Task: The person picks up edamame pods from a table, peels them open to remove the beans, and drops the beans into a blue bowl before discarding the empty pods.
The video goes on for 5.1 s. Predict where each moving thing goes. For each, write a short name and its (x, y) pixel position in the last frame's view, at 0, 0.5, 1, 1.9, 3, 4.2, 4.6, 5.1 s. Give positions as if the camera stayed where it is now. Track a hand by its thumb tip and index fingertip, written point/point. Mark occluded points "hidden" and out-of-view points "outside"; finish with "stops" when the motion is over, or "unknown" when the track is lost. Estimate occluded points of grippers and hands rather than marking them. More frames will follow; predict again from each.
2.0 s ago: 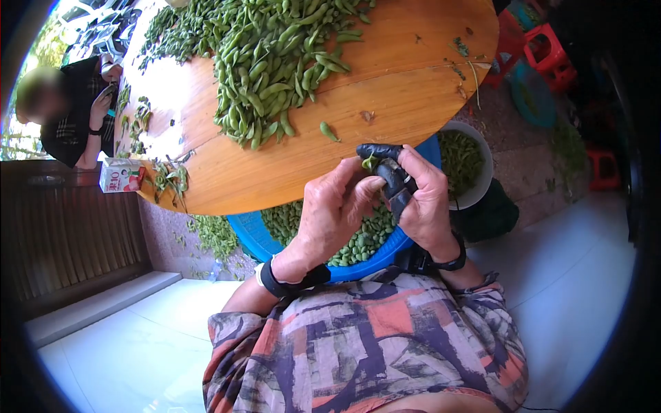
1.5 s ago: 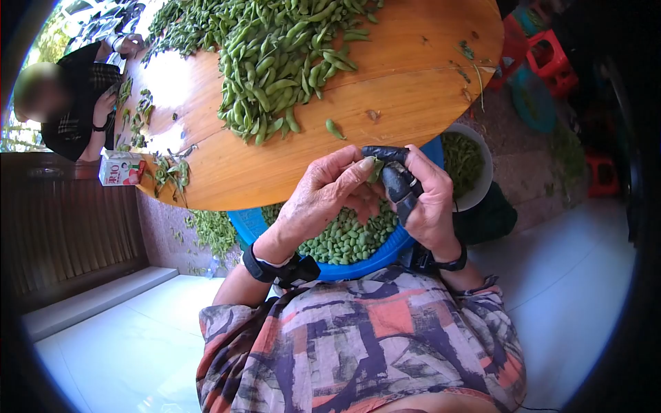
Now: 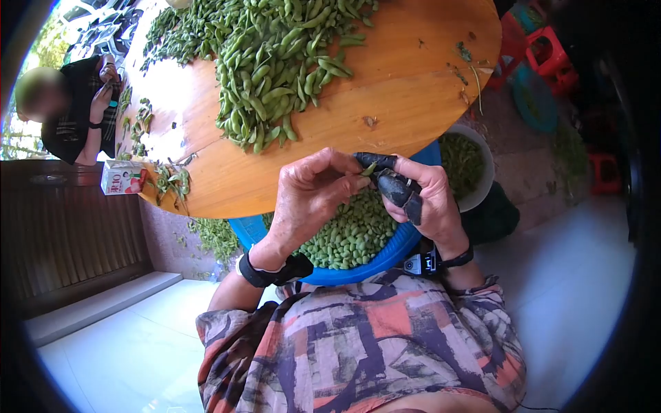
green edamame pod: (369, 170) (376, 189) (366, 181) hidden hidden hidden hidden hidden
green edamame pod: (289, 128) (289, 128) (289, 128) hidden (370, 170) (359, 170) (357, 169) (365, 167)
left hand: (362, 182)/(357, 173) (364, 194)/(351, 179) (354, 192)/(363, 157) (291, 147)/(291, 125) (351, 165)/(364, 170) (358, 172)/(373, 156) (352, 172)/(375, 153) (356, 176)/(377, 162)
right hand: (392, 184)/(375, 183) (394, 183)/(376, 188) (387, 200)/(380, 181) (463, 171)/(454, 147) (391, 173)/(374, 172) (377, 194)/(375, 175) (384, 194)/(377, 166) (384, 177)/(377, 162)

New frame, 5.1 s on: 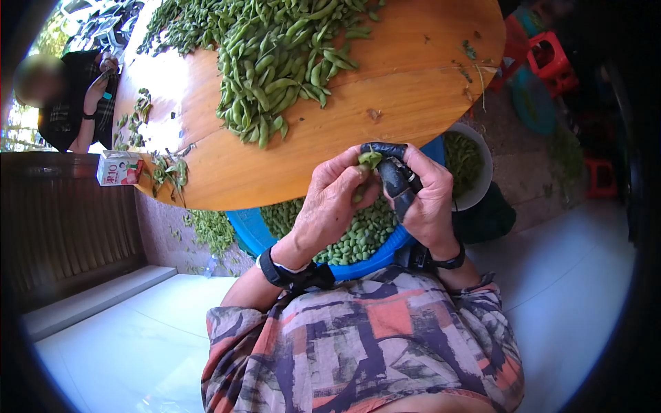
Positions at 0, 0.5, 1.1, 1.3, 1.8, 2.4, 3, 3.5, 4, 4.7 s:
green edamame pod: hidden hidden hidden (363, 125) (380, 149) (386, 167) (379, 158) (371, 147) (378, 147) (381, 154)
left hand: (360, 169)/(382, 156) (307, 94)/(320, 85) (313, 93)/(308, 81) (369, 140)/(353, 132) (370, 167)/(365, 163) (374, 177)/(353, 157) (373, 170)/(377, 144) (367, 148)/(382, 130) (377, 157)/(387, 131) (371, 160)/(385, 162)
right hand: (389, 171)/(382, 156) (515, 171)/(512, 147) (451, 157)/(446, 134) (419, 164)/(402, 138) (401, 168)/(389, 173) (408, 160)/(382, 164) (406, 184)/(396, 164) (380, 182)/(384, 156) (385, 172)/(394, 155) (406, 167)/(386, 152)

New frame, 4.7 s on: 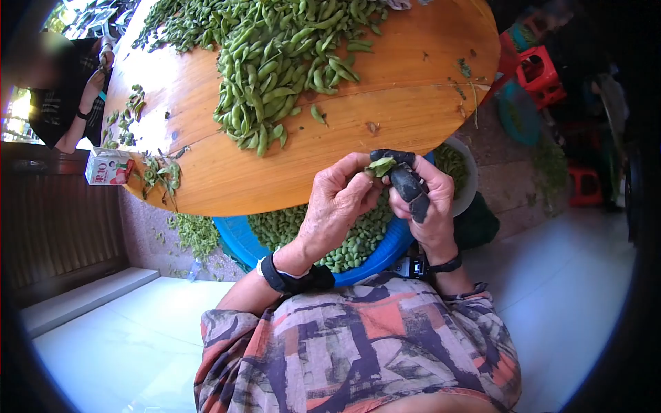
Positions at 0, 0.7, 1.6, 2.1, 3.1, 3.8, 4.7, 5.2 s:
green edamame pod: (317, 114) (320, 114) (371, 165) (376, 189) (409, 182) hidden hidden hidden
green edamame pod: hidden hidden hidden hidden hidden hidden (276, 186) (347, 180)
left hand: (370, 172)/(383, 174) (307, 116)/(321, 108) (368, 163)/(355, 144) (369, 183)/(371, 178) (350, 187)/(344, 177) (295, 123)/(302, 111) (258, 191)/(269, 181) (346, 193)/(341, 189)
right hand: (404, 179)/(384, 164) (463, 170)/(458, 148) (403, 162)/(377, 159) (401, 205)/(389, 180) (455, 194)/(420, 169) (409, 167)/(400, 144) (473, 181)/(468, 154) (367, 193)/(352, 171)

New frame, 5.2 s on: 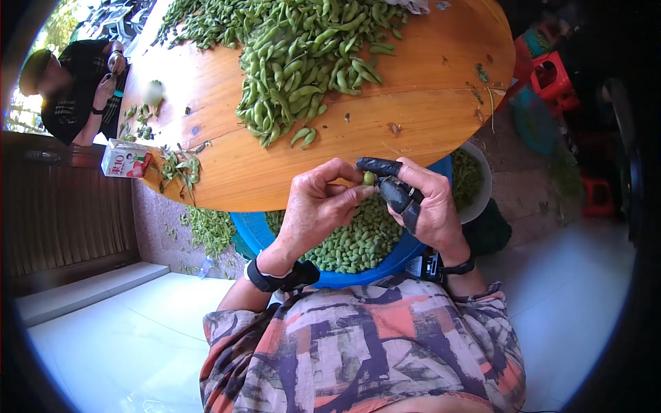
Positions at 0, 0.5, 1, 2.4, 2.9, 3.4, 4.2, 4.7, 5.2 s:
green edamame pod: (369, 179) (374, 184) (381, 184) (396, 184) hidden hidden hidden hidden hidden
green edamame pod: (299, 135) (299, 135) (299, 135) (299, 135) hidden hidden (370, 168) (376, 180) (380, 183)
left hand: (367, 192)/(362, 188) (372, 191)/(363, 190) (390, 192)/(387, 181) (378, 203)/(397, 188) (293, 139)/(294, 127) (309, 144)/(313, 135) (367, 170)/(371, 170) (371, 184)/(370, 182) (377, 188)/(375, 189)
right hand: (387, 192)/(374, 170) (400, 195)/(385, 177) (398, 193)/(385, 179) (429, 191)/(423, 179) (500, 191)/(497, 167) (394, 175)/(378, 150) (387, 181)/(372, 157) (402, 189)/(377, 171) (403, 200)/(384, 183)

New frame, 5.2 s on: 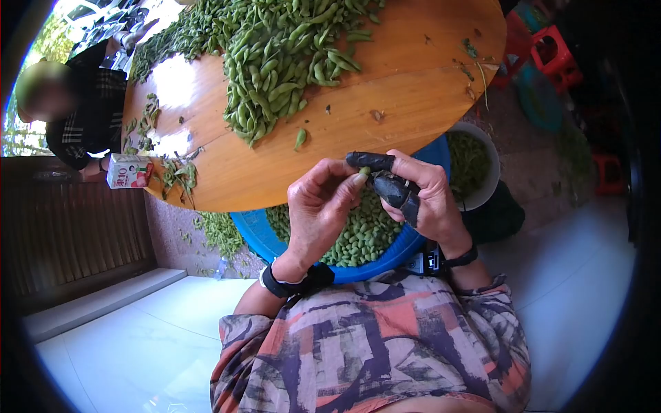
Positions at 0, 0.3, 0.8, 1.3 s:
green edamame pod: (365, 172) (368, 194) (423, 174) (468, 157)
left hand: (360, 178)/(359, 179) (359, 194)/(357, 193) (333, 217)/(330, 211) (292, 144)/(290, 133)
right hand: (388, 189)/(366, 172) (394, 184)/(367, 188) (397, 211)/(383, 192) (489, 159)/(488, 139)

